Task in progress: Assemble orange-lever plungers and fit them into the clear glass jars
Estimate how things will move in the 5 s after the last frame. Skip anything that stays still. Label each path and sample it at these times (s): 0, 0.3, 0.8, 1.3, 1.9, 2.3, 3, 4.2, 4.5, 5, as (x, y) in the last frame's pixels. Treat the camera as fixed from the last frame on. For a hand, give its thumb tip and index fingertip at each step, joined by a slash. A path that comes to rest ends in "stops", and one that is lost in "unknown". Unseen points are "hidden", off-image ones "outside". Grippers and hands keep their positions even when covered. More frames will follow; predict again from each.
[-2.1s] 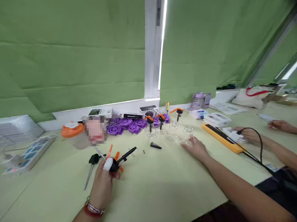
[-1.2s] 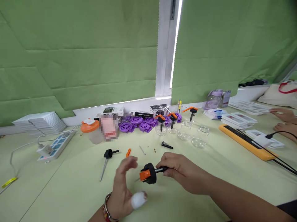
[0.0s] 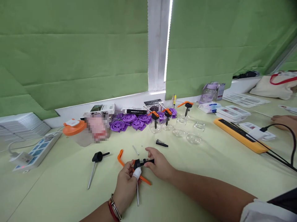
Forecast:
black pump tube: (149, 161) (149, 161) (149, 161) (149, 160) (149, 161) (153, 159) (165, 152) (167, 151) (164, 151) (163, 151)
small metal spring: hidden hidden hidden hidden hidden hidden hidden (158, 152) (155, 146) hidden
left hand: (141, 166)/(139, 162) (141, 166)/(139, 162) (141, 166)/(139, 162) (141, 166)/(139, 163) (141, 166)/(139, 163) (140, 167)/(137, 162) (141, 173)/(138, 163) (152, 153)/(153, 156) (150, 146)/(151, 149) (155, 140)/(155, 142)
right hand: (146, 164)/(145, 152) (146, 164)/(147, 159) (146, 164)/(147, 160) (147, 164)/(148, 161) (147, 164)/(149, 160) (149, 162)/(151, 161) (166, 156)/(162, 153) (168, 155)/(165, 152) (165, 153)/(163, 150) (162, 139)/(157, 138)

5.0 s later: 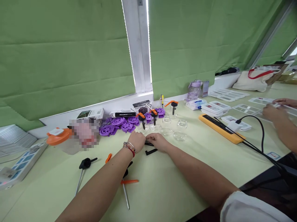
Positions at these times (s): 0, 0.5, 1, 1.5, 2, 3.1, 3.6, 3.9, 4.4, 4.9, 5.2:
left hand: (142, 141)/(142, 143) (140, 142)/(141, 142) (142, 140)/(143, 141) (144, 139)/(144, 141) (137, 138)/(138, 139) (142, 139)/(144, 140) (144, 142)/(149, 143) (143, 142)/(148, 144) stops
right hand: (149, 140)/(145, 139) (149, 141)/(145, 144) (150, 141)/(145, 144) (150, 141)/(146, 144) (150, 139)/(146, 139) (154, 140)/(151, 140) (153, 141)/(149, 143) (153, 141)/(149, 143) (154, 141)/(151, 143) (149, 142)/(147, 144) (150, 141)/(147, 142)

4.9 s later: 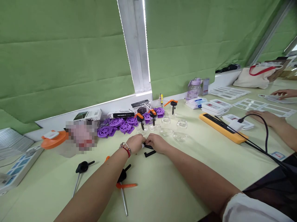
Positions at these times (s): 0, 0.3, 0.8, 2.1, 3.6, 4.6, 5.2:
black pump cap with metal spout: (122, 176) (122, 176) (122, 176) (122, 176) (120, 178) (108, 183) (116, 160)
orange lever: (128, 186) (128, 186) (128, 186) (128, 186) (117, 178) (104, 182) (107, 166)
left hand: (141, 145)/(145, 145) (142, 145)/(145, 145) (142, 145)/(145, 144) (124, 148)/(124, 145) (118, 184)/(121, 179) (105, 186)/(110, 177) (103, 171)/(105, 168)
right hand: (149, 144)/(146, 145) (149, 142)/(146, 143) (151, 141)/(149, 142) (152, 139)/(150, 140) (128, 191)/(121, 171) (121, 163)/(120, 166) (116, 158)/(120, 154)

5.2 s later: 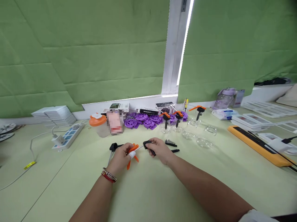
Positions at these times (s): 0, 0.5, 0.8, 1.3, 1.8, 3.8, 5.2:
black pump cap with metal spout: (148, 145) (159, 136) (146, 145) (101, 150) (105, 149) stops
orange lever: (134, 150) (136, 150) (137, 149) (140, 147) stops
clear glass jar: (166, 128) (166, 128) (166, 128) (165, 128) (168, 126) (139, 189) (150, 174)
black pump cap with spout and orange lever: (166, 117) (166, 117) (166, 117) (165, 116) (171, 113) (139, 160) (131, 157)
black pump tube: (166, 125) (166, 125) (166, 125) (166, 125) (166, 124) (138, 188) (147, 172)
left hand: (134, 152)/(135, 151) (130, 148)/(130, 148) (137, 156)/(141, 145) (98, 155)/(95, 150) (108, 153)/(106, 149) (140, 160)/(147, 159) (130, 155)/(135, 146)
right hand: (146, 144)/(148, 142) (159, 135)/(160, 133) (149, 144)/(147, 142) (164, 121)/(166, 113) (166, 119)/(170, 109) (158, 152)/(159, 152) (162, 158)/(151, 170)

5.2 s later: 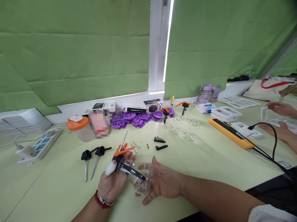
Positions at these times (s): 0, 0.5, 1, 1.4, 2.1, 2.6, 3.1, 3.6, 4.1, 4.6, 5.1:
clear glass jar: (139, 176) (149, 180) (146, 174) (147, 173) (182, 139) stops
black pump cap with spout and orange lever: (117, 162) (127, 171) (127, 171) (130, 173) (126, 171) (129, 170) (137, 177) (138, 161) (136, 160) stops
black pump tube: (137, 174) (142, 178) (145, 172) (145, 170) (145, 160) (148, 161) (151, 174) (151, 156) (150, 156) (147, 155) (147, 155)
left hand: (117, 159)/(122, 149) (131, 160)/(131, 168) (131, 164)/(130, 167) (134, 164)/(132, 169) (127, 158)/(131, 165) (129, 159)/(133, 165) (136, 162)/(139, 169) (142, 173)/(140, 159) (141, 164)/(143, 161) (140, 161)/(142, 160) (140, 160)/(141, 159)
right hand: (151, 158)/(141, 172) (153, 197)/(147, 172) (154, 191)/(145, 165) (156, 184)/(145, 165) (179, 147)/(185, 135) (179, 142)/(186, 135) (159, 174)/(150, 169) (154, 158)/(155, 165) (150, 157)/(146, 151) (148, 157)/(145, 154) (147, 156)/(145, 154)

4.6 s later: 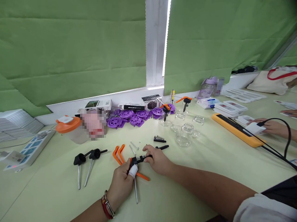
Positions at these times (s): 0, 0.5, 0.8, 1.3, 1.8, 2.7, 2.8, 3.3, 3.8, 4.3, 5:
black pump cap with spout and orange lever: (133, 162) (133, 162) (133, 161) (133, 162) (130, 167) (127, 168) stops
black pump tube: (147, 157) (146, 157) (146, 157) (147, 156) (158, 157) (164, 156) stops
small metal spring: hidden hidden hidden hidden hidden hidden (157, 159) (156, 157) (159, 135) stops
left hand: (138, 165)/(141, 164) (138, 165)/(140, 163) (138, 165)/(140, 162) (137, 165)/(139, 163) (134, 169)/(128, 157) (154, 164)/(156, 165) (153, 162)/(155, 165) (148, 161)/(152, 163) (156, 139)/(158, 140) (154, 136)/(156, 135) (151, 136)/(154, 135)
right hand: (147, 159)/(144, 156) (147, 158)/(145, 156) (146, 158)/(144, 156) (147, 158)/(145, 156) (157, 159)/(157, 159) (163, 157)/(162, 159) (164, 156)/(164, 157) (163, 155)/(162, 153) (163, 136)/(158, 133) (162, 134)/(158, 135) (162, 132)/(157, 131)

